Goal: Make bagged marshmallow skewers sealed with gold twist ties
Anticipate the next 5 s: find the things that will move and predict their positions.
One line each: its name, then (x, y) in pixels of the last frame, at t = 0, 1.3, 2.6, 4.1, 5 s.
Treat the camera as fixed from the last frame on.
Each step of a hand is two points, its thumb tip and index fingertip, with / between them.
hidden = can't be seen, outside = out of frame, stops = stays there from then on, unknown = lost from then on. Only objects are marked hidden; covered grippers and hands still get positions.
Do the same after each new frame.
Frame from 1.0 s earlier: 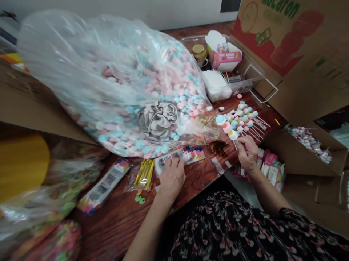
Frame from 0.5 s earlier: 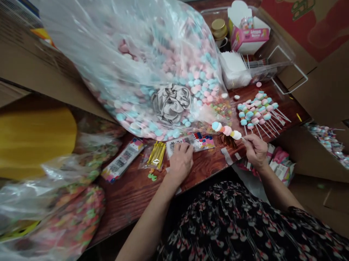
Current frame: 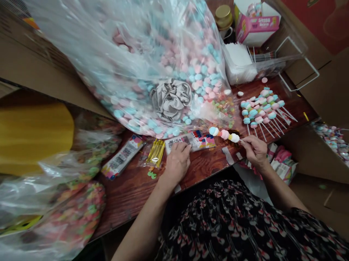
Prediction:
pastel marshmallow skewer: (225, 135) (219, 150) (210, 148) (208, 151) (197, 157)
clear printed candy bag: (194, 141) (193, 145) (194, 146) (196, 150) (191, 161)
left hand: (188, 151)/(193, 149) (190, 149)/(187, 151) (193, 151)/(192, 152) (191, 155)/(198, 148) (199, 171)/(198, 164)
right hand: (243, 143)/(240, 144) (241, 151)/(238, 153) (231, 147)/(228, 149) (232, 153)/(228, 153) (215, 146)/(216, 147)

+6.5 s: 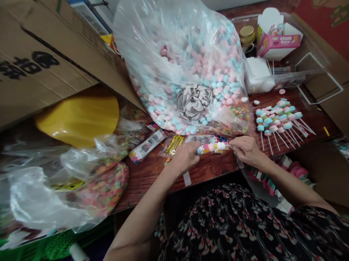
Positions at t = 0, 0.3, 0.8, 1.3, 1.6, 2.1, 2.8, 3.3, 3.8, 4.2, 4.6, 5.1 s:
pastel marshmallow skewer: (210, 148) (209, 151) (203, 155) (204, 153) (205, 154) (203, 154) (198, 178) (202, 170) (204, 164) (207, 159) (208, 157) (210, 156)
clear printed candy bag: (206, 149) (204, 152) (201, 155) (202, 153) (203, 155) (203, 156) (198, 179) (201, 172) (204, 166) (205, 162) (206, 162) (209, 159)
gold twist tie: hidden hidden hidden hidden hidden hidden hidden hidden hidden (236, 142) (226, 146) (214, 150)
left hand: (196, 154)/(200, 151) (205, 157)/(200, 157) (197, 157)/(200, 154) (208, 158)/(206, 153) (207, 150)/(207, 152) (202, 149)/(204, 145) (206, 165)/(205, 170) (211, 170)/(213, 171) (210, 157)/(209, 156) (211, 152)/(211, 151) (210, 152)/(212, 153) (212, 151)/(213, 153)
right hand: (232, 146)/(229, 147) (228, 149)/(226, 150) (214, 153)/(218, 156) (221, 144)/(218, 146) (217, 145)/(217, 148) (208, 151)/(207, 154) (212, 164)/(202, 163) (216, 165)/(217, 166) (231, 137)/(231, 139) (235, 139)/(232, 141) (214, 150)/(205, 148) (217, 151)/(213, 153)

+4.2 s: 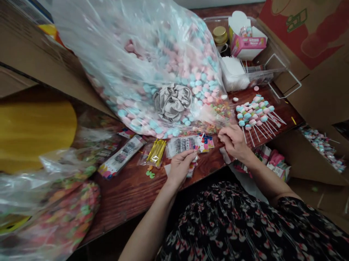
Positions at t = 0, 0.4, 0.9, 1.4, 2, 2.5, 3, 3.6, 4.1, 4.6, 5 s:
pastel marshmallow skewer: (193, 161) (194, 159) (196, 158) (196, 159) (196, 163) (193, 180) (185, 191) (190, 181) (194, 174) (158, 206) hidden
clear printed candy bag: (192, 165) (192, 164) (195, 161) (196, 161) (195, 168) (191, 182) (183, 191) (190, 183) (195, 177) (158, 211) hidden
gold twist tie: (220, 140) (211, 145) (200, 150) (198, 151) (200, 153) (203, 162) (203, 181) (180, 165) hidden hidden hidden
left hand: (197, 153)/(197, 152) (195, 153)/(198, 154) (198, 152)/(199, 154) (199, 155)/(202, 154) (199, 154)/(199, 155) (207, 171)/(205, 174) (204, 195)/(201, 195) (189, 170)/(183, 171) (181, 152)/(179, 139) (150, 217)/(154, 207) unknown
right hand: (219, 137)/(216, 139) (200, 151)/(190, 150) (202, 151)/(199, 154) (203, 153)/(197, 154) (203, 154)/(201, 154) (209, 168)/(208, 170) (208, 192)/(206, 195) (194, 168)/(194, 169) (182, 162)/(186, 166) (156, 210)/(160, 210) (240, 132)/(237, 133)

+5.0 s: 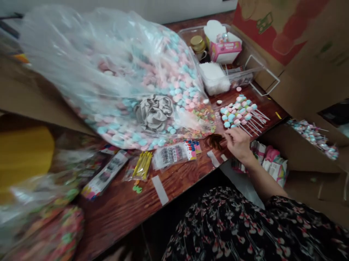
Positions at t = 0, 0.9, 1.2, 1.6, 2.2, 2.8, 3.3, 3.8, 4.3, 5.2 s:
pastel marshmallow skewer: hidden (238, 117) (215, 133) (209, 143) (209, 142) (206, 142) (206, 143) (205, 143) (202, 148) (202, 151)
clear printed candy bag: (176, 154) (176, 154) (183, 150) (182, 152) (183, 151) (182, 152) (183, 154) (184, 155) stops
right hand: (226, 135)/(224, 136) (247, 131)/(245, 129) (231, 140)/(229, 139) (225, 144)/(223, 145) (225, 144)/(223, 144) (222, 144)/(220, 144) (221, 145)/(219, 145) (220, 144)/(218, 145) (218, 147)/(215, 147) (220, 154)/(215, 153)

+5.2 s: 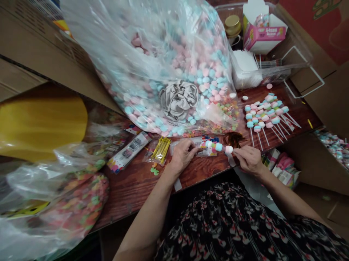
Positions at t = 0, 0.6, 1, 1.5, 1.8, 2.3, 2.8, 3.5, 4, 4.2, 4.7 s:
pastel marshmallow skewer: (218, 147) (211, 146) (211, 147) (211, 149) (210, 149) (210, 155) (207, 159) (185, 148) (178, 152) (178, 156) (181, 150)
clear printed candy bag: (202, 149) (200, 151) (200, 151) (202, 152) (202, 151) (202, 155) (201, 159) (168, 145) (163, 146) (164, 149) (167, 147)
left hand: (199, 148)/(193, 150) (199, 148)/(196, 141) (203, 156)/(202, 149) (212, 161)/(209, 155) (205, 155)/(205, 151) (211, 162)/(210, 159) (215, 174)/(217, 159) (157, 140)/(165, 134) (145, 132)/(163, 141) (145, 135)/(162, 143) (155, 137)/(168, 144)
right hand: (237, 154)/(232, 152) (232, 150)/(225, 150) (231, 144)/(226, 143) (231, 148)/(229, 149) (231, 149)/(233, 153) (228, 154)/(227, 154) (221, 151)/(222, 152) (207, 150)/(204, 153) (198, 159)/(199, 166) (196, 164)/(199, 171) (205, 157)/(198, 155)

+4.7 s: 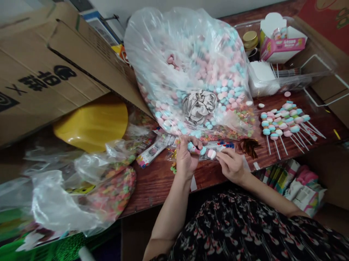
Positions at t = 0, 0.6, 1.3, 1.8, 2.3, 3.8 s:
pastel marshmallow skewer: (202, 150) (199, 152) (195, 154) (198, 153) (193, 151) hidden
clear printed candy bag: (191, 146) (190, 148) (182, 148) (187, 147) (188, 149) hidden
left hand: (183, 137)/(191, 144) (182, 140)/(192, 143) (161, 142)/(182, 147) (176, 143)/(191, 148) (187, 143)/(190, 145) (217, 165)/(213, 169)
right hand: (222, 159)/(215, 157) (214, 158)/(215, 164) (215, 161)/(212, 165) (214, 158)/(215, 164) (212, 158)/(209, 158) (221, 164)/(222, 165)

